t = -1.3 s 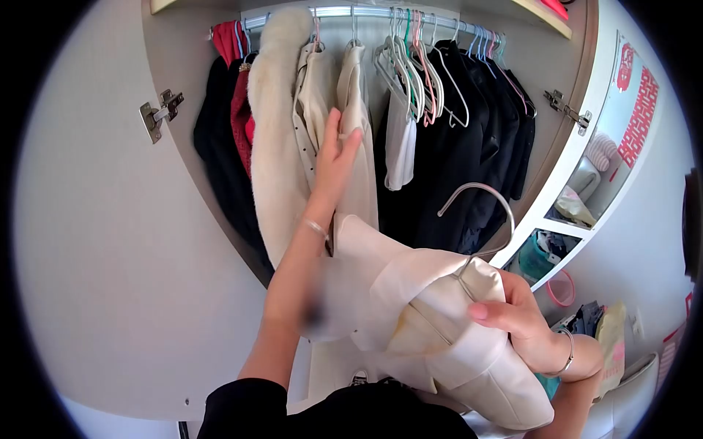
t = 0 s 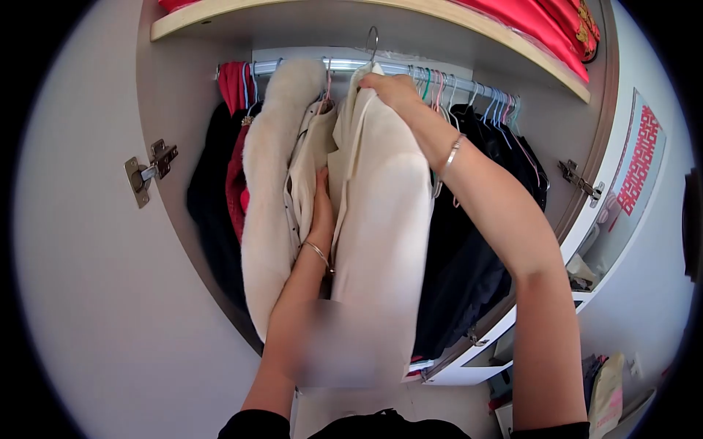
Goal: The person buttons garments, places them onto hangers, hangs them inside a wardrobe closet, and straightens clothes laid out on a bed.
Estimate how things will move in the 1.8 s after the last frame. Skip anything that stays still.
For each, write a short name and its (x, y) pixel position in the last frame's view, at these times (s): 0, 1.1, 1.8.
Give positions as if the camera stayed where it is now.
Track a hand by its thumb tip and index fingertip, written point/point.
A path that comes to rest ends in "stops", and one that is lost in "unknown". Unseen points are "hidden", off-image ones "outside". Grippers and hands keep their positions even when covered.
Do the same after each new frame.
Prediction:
white blazer on a metal hanger: (379, 225) (356, 213) (347, 217)
left hand: (318, 172)/(330, 169) (316, 170)/(337, 154) (353, 213)/(325, 166)
right hand: (360, 78)/(369, 92) (343, 92)/(356, 92) (372, 120)/(376, 122)

